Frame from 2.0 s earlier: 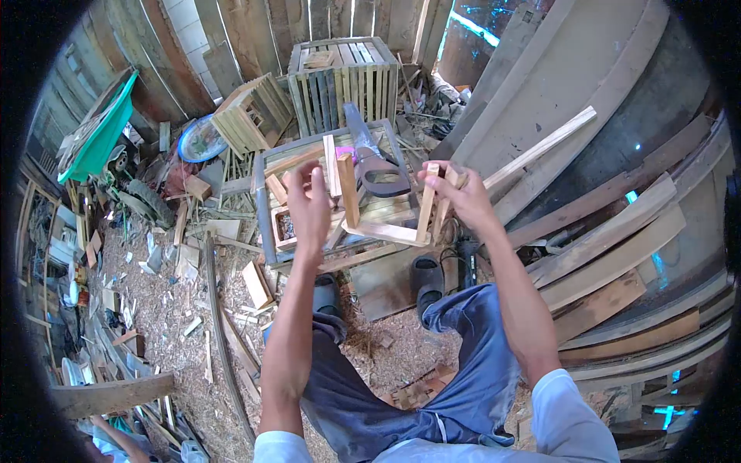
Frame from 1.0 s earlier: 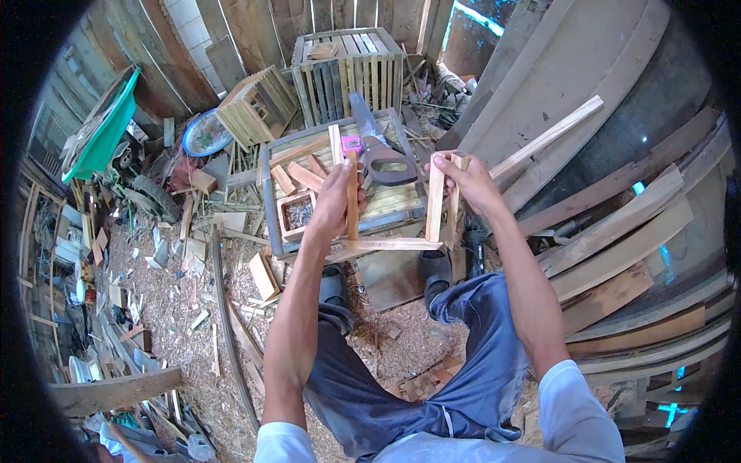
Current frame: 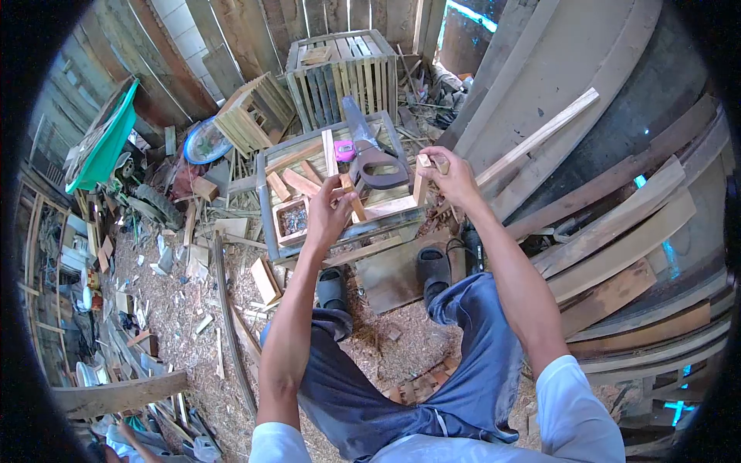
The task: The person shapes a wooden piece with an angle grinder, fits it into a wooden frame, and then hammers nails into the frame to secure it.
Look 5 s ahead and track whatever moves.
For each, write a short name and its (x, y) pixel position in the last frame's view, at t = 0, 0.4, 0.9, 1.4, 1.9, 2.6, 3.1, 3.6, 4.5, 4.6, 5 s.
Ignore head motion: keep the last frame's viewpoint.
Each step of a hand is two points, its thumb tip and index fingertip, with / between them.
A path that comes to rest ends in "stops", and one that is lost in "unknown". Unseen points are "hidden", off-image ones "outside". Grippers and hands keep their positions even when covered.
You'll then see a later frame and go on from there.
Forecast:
U-shaped wooden frame: (389, 207) (388, 208) (377, 209) (370, 211) (369, 212) (370, 212) (371, 212) (367, 214) (397, 191) stops
pale wooden slat: (446, 189) (449, 184) (415, 161) (381, 166) (382, 166) (383, 167) (379, 165) (377, 168) (401, 152) (402, 152) (395, 155)
left hand: (352, 195)/(346, 178) (355, 194)/(345, 180) (354, 193)/(347, 174) (351, 190)/(344, 170) (346, 191)/(338, 175) (347, 191)/(337, 174) (344, 186)/(338, 170) (352, 189)/(345, 170) (393, 171)/(379, 152) stops
right hand: (418, 173)/(424, 152) (419, 174)/(427, 154) (393, 162)/(373, 144) (363, 181)/(344, 166) (361, 181)/(346, 168) (362, 179)/(347, 170) (360, 175)/(345, 166) (363, 177)/(346, 167) (405, 157)/(390, 143) (405, 158)/(390, 143) (402, 161)/(386, 147)

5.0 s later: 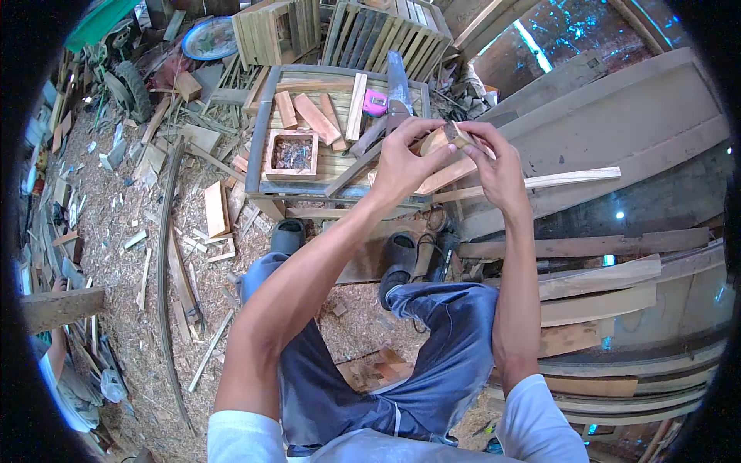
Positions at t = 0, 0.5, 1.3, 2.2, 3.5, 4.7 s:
U-shaped wooden frame: (446, 176) (445, 177) (402, 189) (413, 192) stops
pale wooden slat: (467, 140) (465, 139) (442, 143) (440, 141) (436, 142) (456, 140)
left hand: (452, 150)/(442, 127) (449, 148)/(441, 126) (391, 150)/(392, 120) (384, 150)/(386, 121) (383, 152)/(385, 117) (391, 152)/(386, 111)
right hand: (469, 148)/(462, 127) (466, 148)/(458, 126) (418, 144)/(401, 127) (498, 152)/(504, 128) (443, 152)/(443, 119) (485, 140)/(492, 142)

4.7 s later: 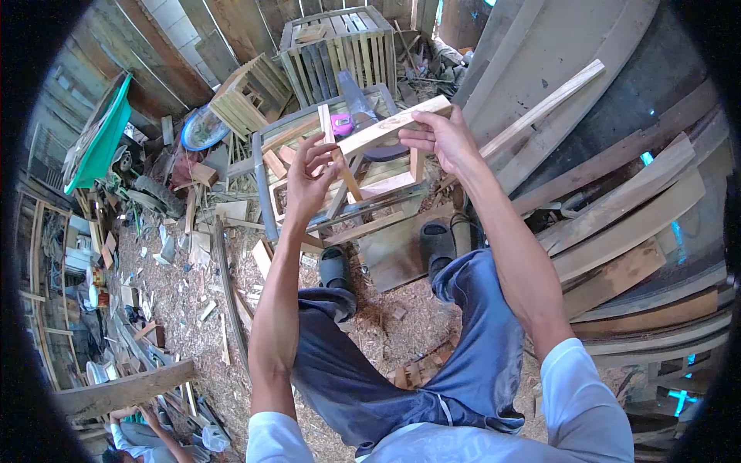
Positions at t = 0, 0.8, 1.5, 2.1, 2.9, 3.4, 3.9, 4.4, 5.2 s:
U-shaped wooden frame: (384, 185) (386, 184) (389, 181) (392, 182) (393, 182) (391, 181) (392, 182) (392, 183) (348, 175)
pale wooden slat: (394, 125) (376, 134) (365, 126) (362, 127) (363, 126) (364, 127) (364, 127) (364, 129) (263, 139)
left hand: (342, 165)/(324, 135) (337, 160)/(329, 141) (331, 152)/(321, 136) (325, 149)/(320, 136) (326, 149)/(320, 136) (328, 150)/(321, 136) (326, 150)/(321, 137) (327, 153)/(321, 137) (248, 168)/(255, 166)
right hand: (416, 111)/(432, 108) (427, 125)/(426, 113) (406, 132)/(415, 112) (407, 130)/(413, 115) (407, 131)/(416, 117) (412, 126)/(416, 112) (412, 126)/(415, 116) (410, 131)/(416, 117) (393, 128)/(398, 120)

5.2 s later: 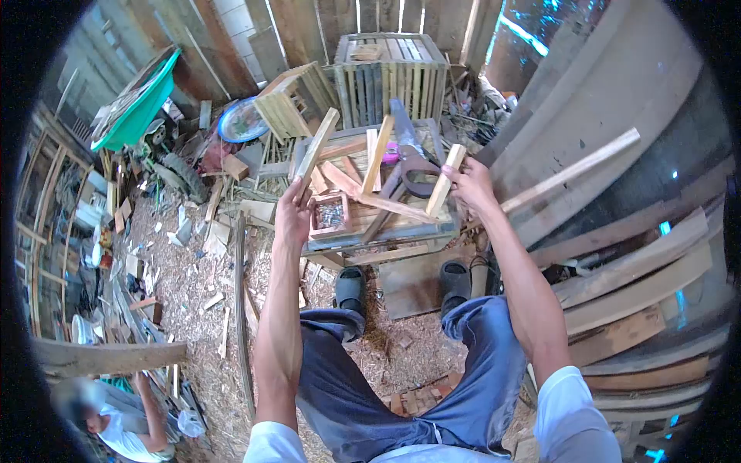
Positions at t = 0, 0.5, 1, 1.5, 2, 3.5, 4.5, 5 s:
U-shaped wooden frame: (391, 206) (336, 176) stops
pale wooden slat: (314, 153) (282, 178) (330, 189) (354, 183) (384, 188) (421, 215) (393, 220) (393, 220)
wooden-handled hammer: (383, 215) (383, 215) (378, 221) (434, 193) (460, 199) (475, 181) (405, 183) (395, 180)
left hand: (295, 179)/(301, 177) (282, 205)/(283, 202) (309, 214)/(306, 201) (328, 208)/(326, 193) (352, 209)/(353, 194) (384, 227)/(391, 216) (324, 219)/(325, 215) (330, 215)/(334, 206)
right hand: (442, 170)/(447, 162) (364, 148)/(377, 152) (379, 208)/(394, 188) (422, 188)/(435, 178) (446, 208)/(442, 190) (462, 178)/(475, 183) (398, 194)/(406, 187) (392, 197)/(400, 189)

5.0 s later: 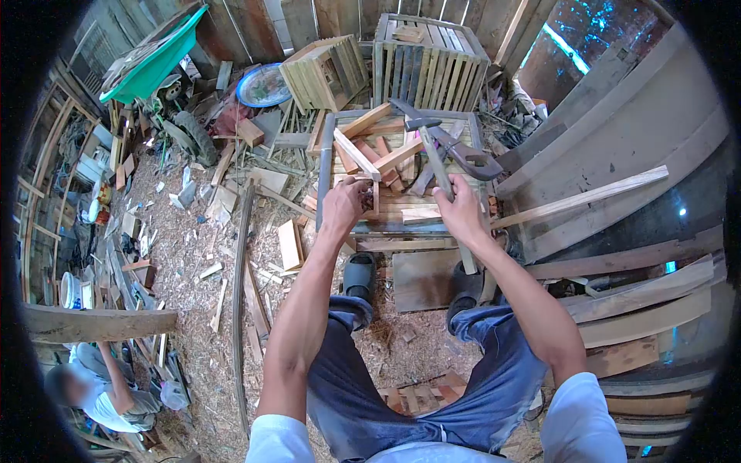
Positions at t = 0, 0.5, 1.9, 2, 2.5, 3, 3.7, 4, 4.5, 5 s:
wooden-handled hammer: (440, 172) (447, 173) (448, 175) (449, 175) (453, 177) (434, 177) (436, 183) (430, 183) (426, 183) (423, 184)
left hand: (359, 197)/(365, 188) (362, 195)/(367, 191) (355, 190)/(350, 189) (354, 190)/(350, 190) (356, 189)/(352, 190) (333, 195)/(341, 194) (331, 201)/(345, 192) (330, 202)/(338, 200) (333, 203)/(350, 193) (339, 197)/(334, 194)
right hand: (435, 189)/(442, 182) (443, 191)/(450, 184) (444, 190)/(451, 183) (445, 189)/(453, 181) (448, 189)/(456, 180) (435, 193)/(441, 189) (442, 205)/(444, 202) (437, 206)/(439, 203) (433, 206)/(436, 204) (430, 207)/(433, 206)

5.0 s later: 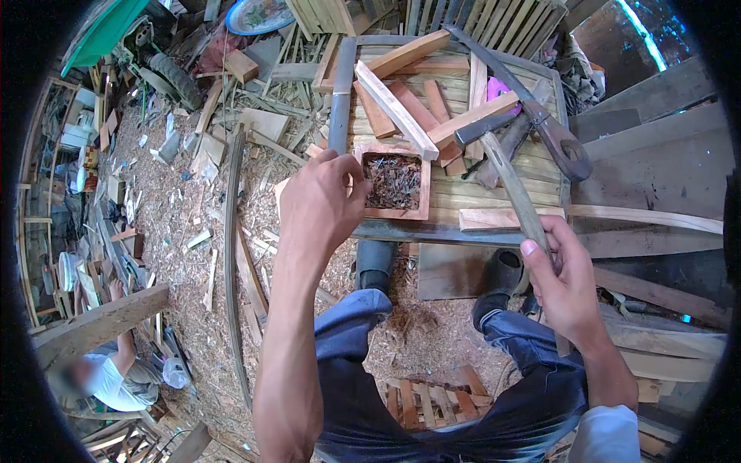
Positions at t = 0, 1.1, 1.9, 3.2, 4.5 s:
left hand: (364, 187)/(354, 180) (378, 185)/(372, 175) (405, 190)/(410, 182) (376, 182)/(393, 168) (349, 193)/(352, 185)

